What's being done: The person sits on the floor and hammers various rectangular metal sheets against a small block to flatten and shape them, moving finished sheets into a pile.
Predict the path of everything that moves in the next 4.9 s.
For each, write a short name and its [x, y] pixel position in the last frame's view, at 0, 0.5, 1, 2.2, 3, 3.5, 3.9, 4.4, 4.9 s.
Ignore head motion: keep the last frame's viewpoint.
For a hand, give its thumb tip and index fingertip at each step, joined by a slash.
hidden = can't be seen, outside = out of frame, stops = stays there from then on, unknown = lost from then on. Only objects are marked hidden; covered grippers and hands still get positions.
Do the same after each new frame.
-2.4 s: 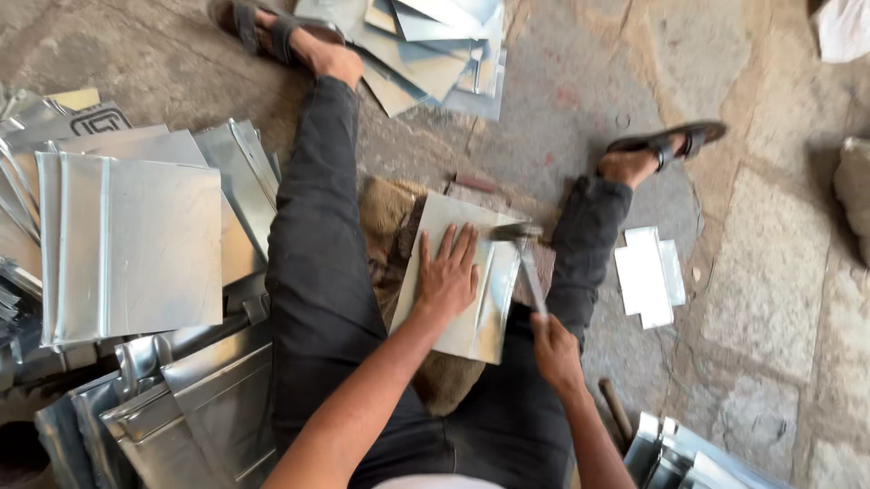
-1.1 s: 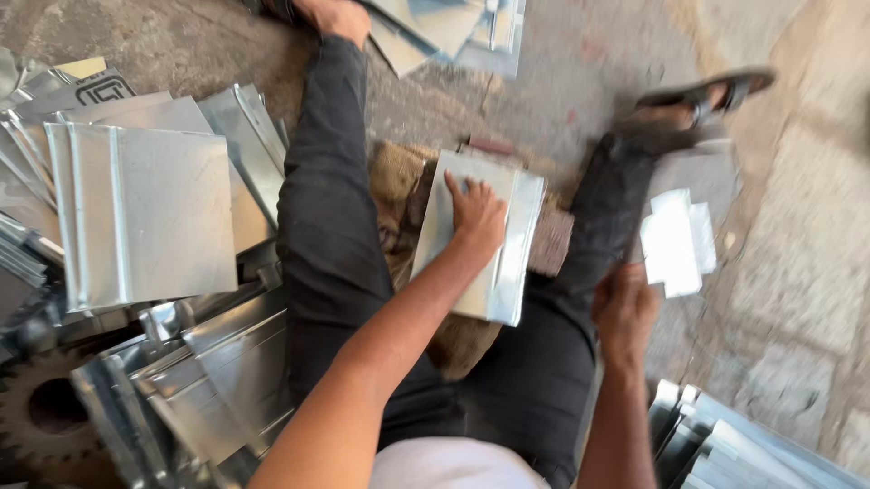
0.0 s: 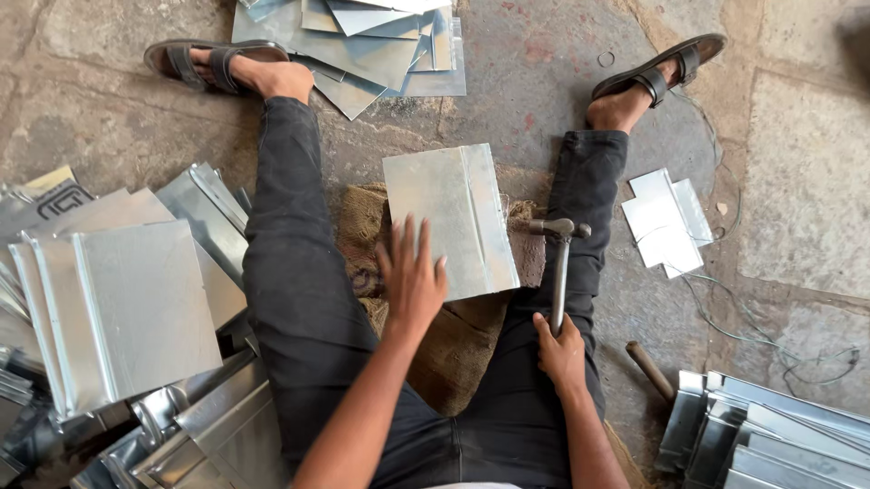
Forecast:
metal hammer: [561, 269] [561, 277] [565, 275] [561, 275] [550, 283] [514, 264] [513, 274] [507, 248] [537, 236]
seamed rectangular metal sheet: [450, 223] [451, 227] [482, 254] [419, 231] [415, 239] [416, 240] [415, 236] stops
left hand: [444, 258]/[423, 219] [438, 308]/[441, 275] [455, 283]/[453, 284] [382, 248]/[360, 236] [395, 249]/[352, 229] [391, 243]/[356, 222] [390, 241]/[355, 218] [387, 244]/[359, 222] [384, 246]/[357, 227]
right hand: [536, 315]/[544, 332] [536, 321]/[541, 337] [538, 317]/[542, 331] [537, 315]/[541, 336] [555, 330]/[535, 349] [526, 314]/[515, 339] [534, 316]/[520, 339] [524, 290]/[515, 318] [534, 292]/[518, 317]

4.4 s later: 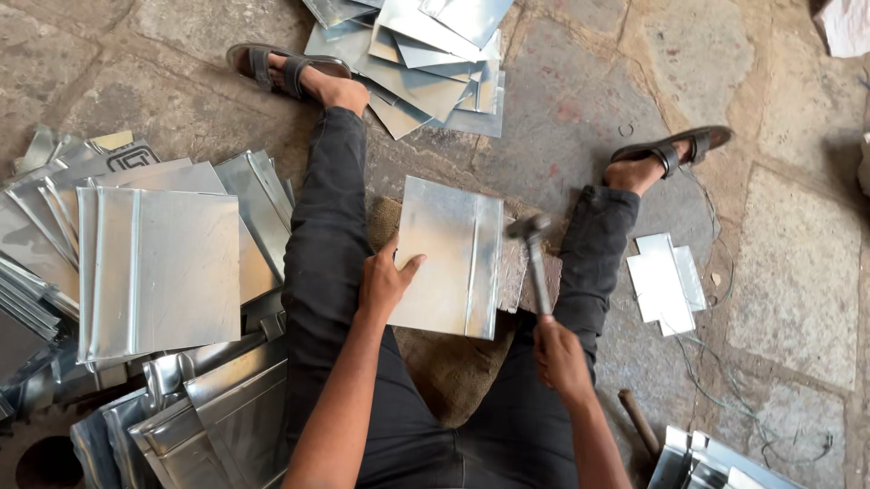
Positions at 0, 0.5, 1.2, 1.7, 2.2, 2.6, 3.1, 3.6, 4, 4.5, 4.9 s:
metal hammer: [538, 273] [570, 265] [546, 309] [557, 313] [565, 297] [566, 311] stops
seamed rectangular metal sheet: [447, 257] [442, 253] [437, 268] [464, 7] outside stops
seamed rectangular metal sheet: [166, 270] [166, 270] [166, 270] [166, 270] [166, 270] [166, 270] [166, 270] [166, 270] [166, 270] [204, 265] [200, 260]
left hand: [424, 256]/[399, 233] [421, 257]/[396, 237] [393, 253]/[391, 250] [452, 65]/[459, 90] [430, 275]/[430, 272] [413, 266]/[410, 254] [410, 271]/[404, 254] [414, 264]/[408, 249] [193, 286]/[146, 276] [166, 290]/[144, 292] [122, 271]/[87, 259]
right hand: [549, 316]/[537, 343] [560, 319]/[541, 342] [556, 343]/[542, 373] [564, 332]/[551, 358] [575, 328]/[577, 330] [392, 403]/[380, 385] [374, 425]/[370, 412] [386, 410]/[385, 400] [485, 327]/[488, 325] [466, 335]/[468, 330] [477, 343]/[478, 338]

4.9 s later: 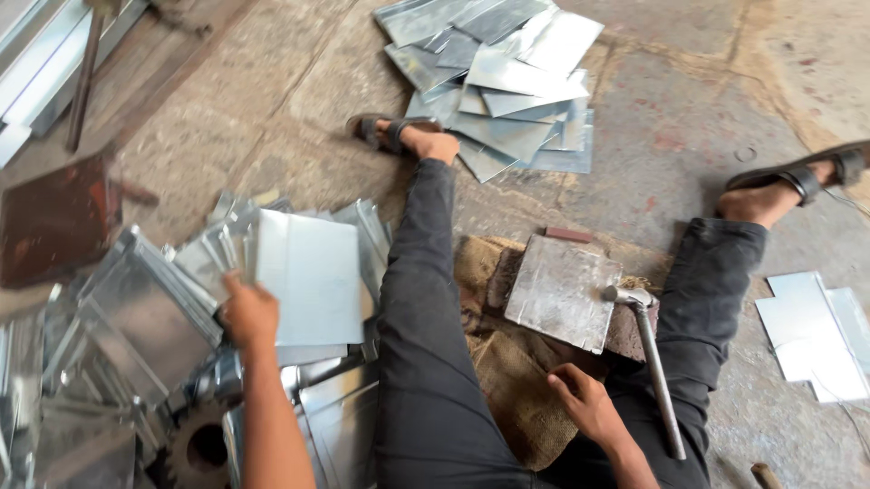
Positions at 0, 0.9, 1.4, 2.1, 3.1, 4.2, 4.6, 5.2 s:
metal hammer: [655, 364] [655, 364] [655, 364] [655, 364] [639, 348] [585, 368] outside [694, 315]
seamed rectangular metal sheet: [309, 278] [555, 267] [565, 283] [547, 259] [537, 219] [510, 223] [511, 220] [506, 214]
left hand: [258, 285]/[237, 274] [511, 293]/[497, 293] [531, 278]/[513, 273] [478, 273]/[468, 274] [517, 246]/[495, 249] [502, 225]/[492, 226] [505, 225]/[486, 226] [497, 225]/[483, 224]
right hand: [550, 377]/[553, 373] [630, 390]/[623, 387] [572, 368]/[559, 372] [680, 338]/[707, 324] [623, 380]/[633, 362] [577, 392]/[577, 396] [624, 395]/[611, 396] [695, 387]/[674, 384]

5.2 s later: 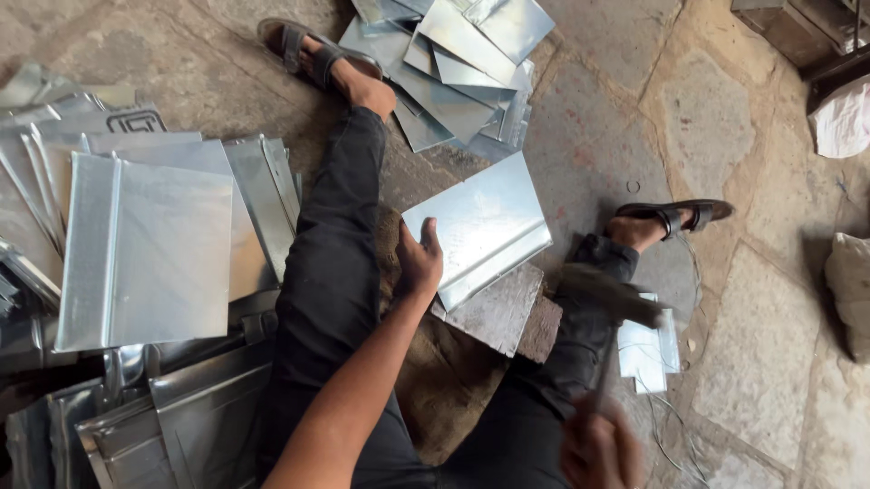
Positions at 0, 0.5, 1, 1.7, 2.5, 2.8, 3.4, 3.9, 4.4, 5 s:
metal hammer: [606, 360] [503, 379] outside outside [595, 369] [672, 355] [598, 338] [594, 352] outside [727, 382]
seamed rectangular metal sheet: [477, 230] [476, 233] [474, 227] [475, 229] [477, 237] [476, 236] [473, 235] [472, 247] [476, 251] [465, 250]
left hand: [432, 226]/[413, 219] [431, 229]/[424, 230] [432, 230]/[420, 230] [441, 235]/[410, 232] [438, 244]/[408, 241] [436, 242]/[405, 235] [431, 245]/[406, 238] [434, 252]/[395, 238] [432, 258]/[397, 248] [414, 258]/[389, 251]
right hand: [597, 426]/[574, 418] [503, 408]/[493, 433] [682, 469]/[639, 463] [688, 467]/[655, 463] [578, 402]/[536, 401] [651, 410]/[610, 419] [585, 388]/[561, 404] [571, 374]/[546, 382] outside/[740, 479] [658, 432]/[635, 437]

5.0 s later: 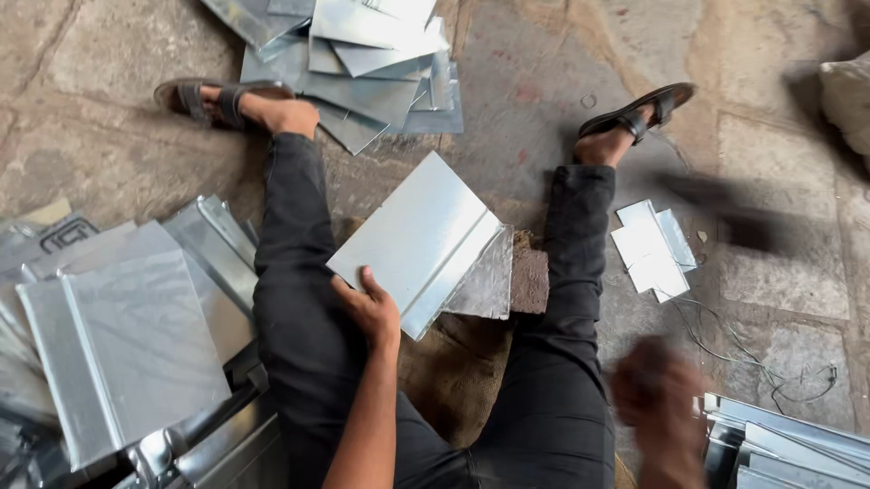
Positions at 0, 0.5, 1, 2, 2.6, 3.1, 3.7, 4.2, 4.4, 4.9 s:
metal hammer: [691, 285] [528, 305] [728, 386] [600, 275] [551, 274] [778, 389] [790, 353] [683, 246] [782, 349] [709, 265]
left hand: [367, 272]/[342, 273] [373, 267]/[341, 273] [376, 271]/[341, 279] [385, 267]/[344, 272] [384, 266]/[341, 273] [391, 261]/[353, 266] [388, 258]/[353, 265] stops
right hand: [645, 354]/[627, 364] [538, 344]/[527, 365] [650, 383]/[615, 339] [601, 323]/[584, 341] [561, 314]/[545, 332] [695, 384]/[650, 351] [744, 376]/[682, 343] [648, 313]/[640, 339] [713, 375]/[661, 343] [692, 333]/[649, 345]

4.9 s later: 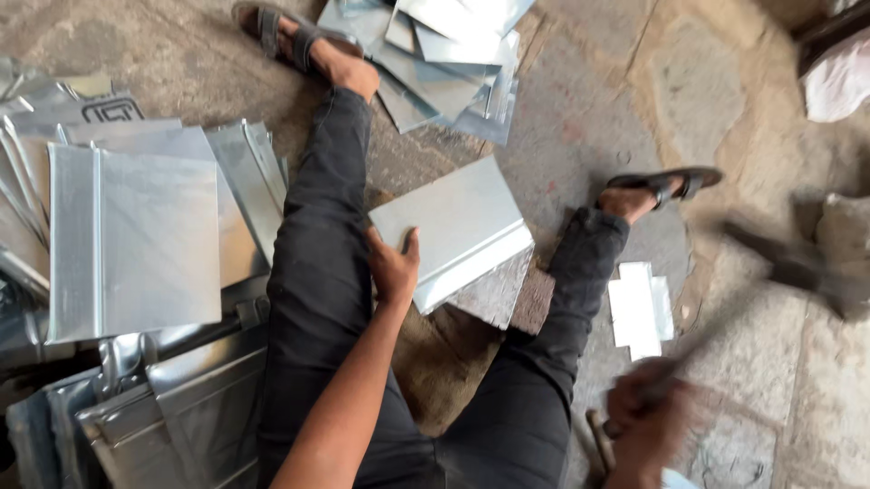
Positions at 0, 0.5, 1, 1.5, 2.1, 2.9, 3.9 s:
metal hammer: [720, 323] [552, 324] [569, 329] [774, 457] [756, 413] [745, 470] [481, 339]
left hand: [416, 231]/[375, 224] [420, 232]/[381, 224] [418, 236]/[380, 232] [423, 225]/[388, 223] [428, 224]/[395, 221] stops
right hand: [688, 380]/[643, 381] [550, 359]/[534, 378] [574, 387]/[556, 382] [714, 438]/[674, 415] [671, 403]/[649, 403] [730, 439]/[695, 446] [499, 383]/[492, 395]

